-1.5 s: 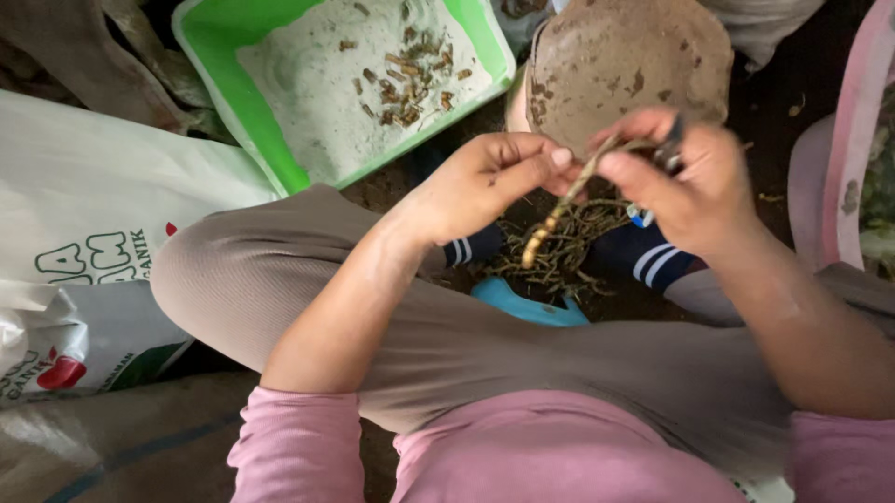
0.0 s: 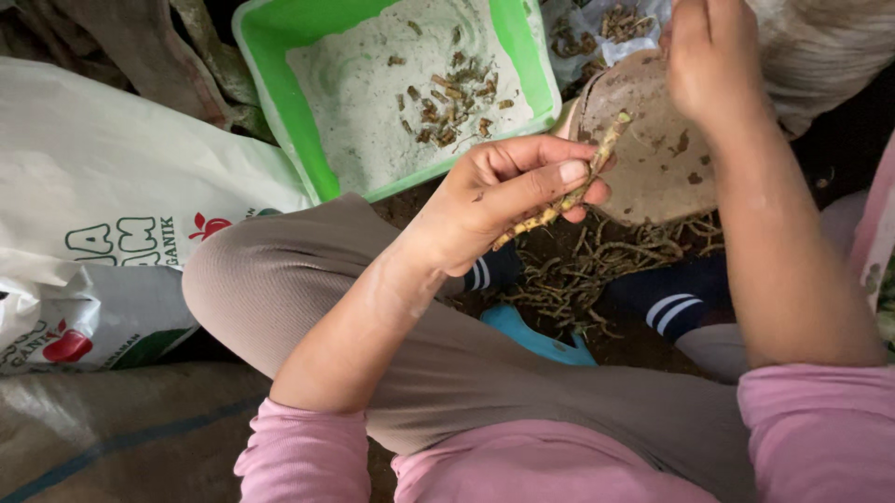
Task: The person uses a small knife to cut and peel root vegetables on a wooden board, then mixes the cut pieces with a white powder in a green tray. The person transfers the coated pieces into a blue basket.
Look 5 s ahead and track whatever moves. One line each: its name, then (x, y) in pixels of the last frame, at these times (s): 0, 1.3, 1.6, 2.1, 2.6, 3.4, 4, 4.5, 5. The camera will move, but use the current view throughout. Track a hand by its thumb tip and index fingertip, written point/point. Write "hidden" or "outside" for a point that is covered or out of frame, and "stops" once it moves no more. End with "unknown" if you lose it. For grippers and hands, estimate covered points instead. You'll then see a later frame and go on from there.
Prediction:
small knife with pale handle: hidden (654, 155) (642, 149) (631, 153) (627, 157) (622, 163) (605, 156) (616, 169) (604, 160)
long curved yellowish root: (571, 193) (635, 124) (617, 122) (604, 126) (598, 130) (603, 129) (596, 131) (607, 129) (611, 126)
left hand: (567, 171)/(596, 159) (628, 132)/(617, 128) (620, 140)/(600, 115) (586, 141)/(574, 134) (587, 137)/(577, 133) (587, 138)/(573, 139) (567, 147)/(561, 141) (584, 151)/(576, 147) (585, 150)/(576, 148)
right hand: outside/(674, 22) (654, 177)/(664, 147) (642, 168)/(650, 142) (633, 175)/(639, 146) (629, 174)/(636, 151) (623, 181)/(631, 153) (609, 179)/(611, 150) (617, 188)/(624, 161) (607, 184)/(609, 153)

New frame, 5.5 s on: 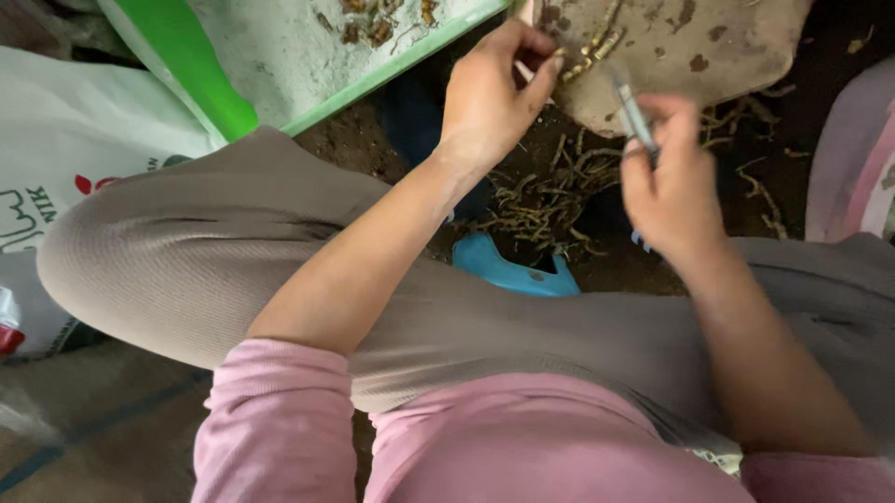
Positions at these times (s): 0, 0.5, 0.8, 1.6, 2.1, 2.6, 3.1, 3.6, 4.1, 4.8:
small knife with pale handle: (635, 117) (879, 85) (840, 110) (877, 109) outside (675, 140) (611, 130) (608, 150) (609, 108) hidden
short knobbly tan root: hidden hidden hidden hidden (833, 185) (615, 119) (581, 100) (582, 111) (566, 91) (574, 112)
left hand: (555, 67)/(540, 51) (647, 58)/(640, 16) (691, 47)/outside (711, 182)/(730, 141) (786, 282)/(792, 230) (584, 149)/(580, 131) (558, 115)/(555, 106) (554, 127)/(550, 116) (542, 115)/(554, 103) (553, 136)/(559, 133)
right hand: (637, 145)/(651, 103) (864, 128)/outside (797, 122)/(828, 120) (832, 120)/(835, 126) (837, 211)/(848, 196) (668, 158)/(693, 119) (617, 153)/(614, 111) (612, 178)/(616, 135) (591, 116)/(618, 79) unknown

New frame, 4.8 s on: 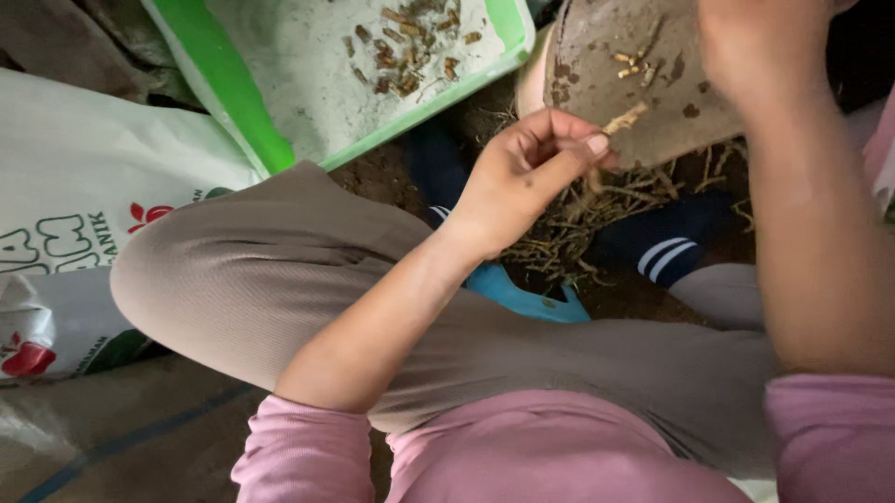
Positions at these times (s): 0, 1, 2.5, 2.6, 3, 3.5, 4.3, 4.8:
small knife with pale handle: hidden (620, 144) (613, 183) (621, 187) (609, 178) (618, 184) (638, 178) hidden
short knobbly tan root: (610, 129) (595, 126) (581, 150) (586, 148) (591, 142) (579, 149) hidden hidden
left hand: (594, 147)/(597, 146) (571, 137)/(574, 106) (572, 165)/(566, 157) (577, 164)/(569, 158) (583, 156)/(577, 155) (569, 151)/(567, 153) (599, 161)/(599, 145) (607, 169)/(609, 155)

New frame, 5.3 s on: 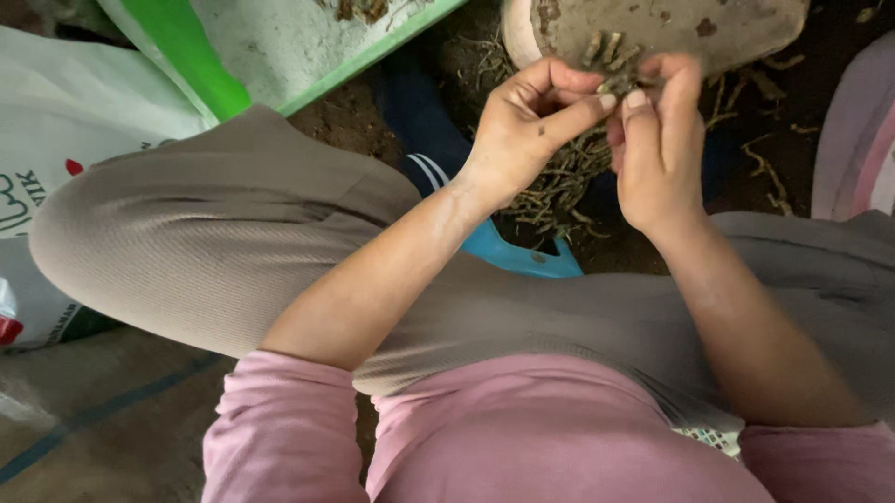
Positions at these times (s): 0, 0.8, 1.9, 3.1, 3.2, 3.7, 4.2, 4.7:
small bunch of cut root pieces: (610, 50) (610, 50) (639, 63) outside outside hidden hidden hidden
left hand: (593, 102)/(594, 86) outside (649, 99)/(648, 40) outside outside outside outside outside
right hand: (636, 95)/(638, 74) outside outside outside outside outside outside outside

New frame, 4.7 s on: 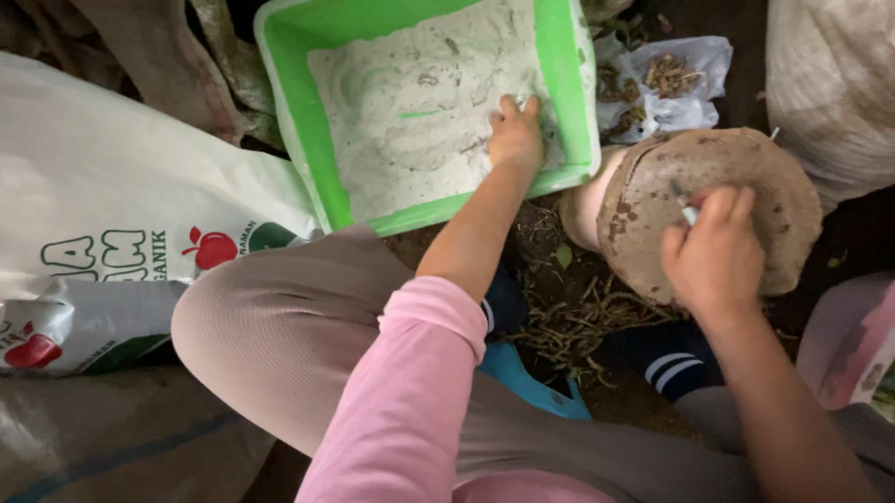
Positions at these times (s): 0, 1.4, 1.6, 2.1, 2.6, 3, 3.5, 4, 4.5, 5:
small knife with pale handle: (692, 215) (709, 230) stops
left hand: (538, 136)/(532, 100) (464, 116)/(442, 114) (458, 106)/(437, 114) (420, 70)/(416, 83) (399, 122)/(362, 115) (400, 60)/(393, 69) (422, 31)/(402, 22) (413, 70)/(399, 62) (390, 117)/(376, 104) (424, 77)/(407, 81)
right hand: (686, 226)/(709, 202) (446, 117)/(476, 94) (440, 112)/(447, 87) (428, 51)/(433, 47) (476, 109)/(504, 84) (447, 33)/(425, 45) (421, 17)/outside (424, 63)/(438, 46) (481, 114)/(499, 92) (428, 81)/(437, 74)

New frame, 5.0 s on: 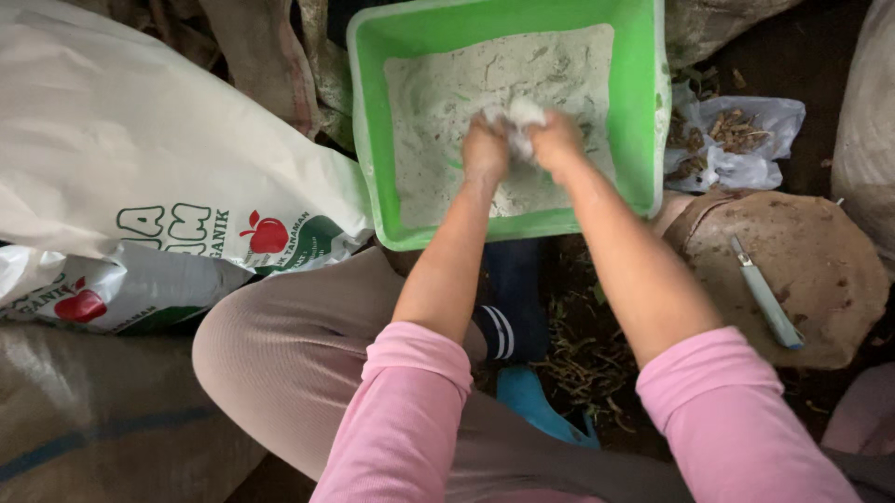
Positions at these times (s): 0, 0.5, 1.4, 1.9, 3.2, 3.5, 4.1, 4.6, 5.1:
handful of powder-coated root pieces: hidden hidden hidden (485, 136) (461, 173) (415, 174) (455, 171) (475, 170) (431, 165)
left hand: (504, 104)/(484, 105) (495, 77)/(482, 67) (496, 140)/(495, 148) (497, 123)/(490, 110) (436, 145)/(457, 137) (388, 155)/(405, 142) (440, 156)/(455, 147) (456, 148)/(475, 141) (406, 154)/(419, 143)
right hand: (515, 111)/(522, 105) (519, 63)/(538, 28) (533, 139)/(542, 124) (536, 148)/(541, 118) (467, 153)/(493, 106) (438, 199)/(449, 151) (502, 180)/(501, 158) (480, 129)/(498, 102) (457, 153)/(451, 126)

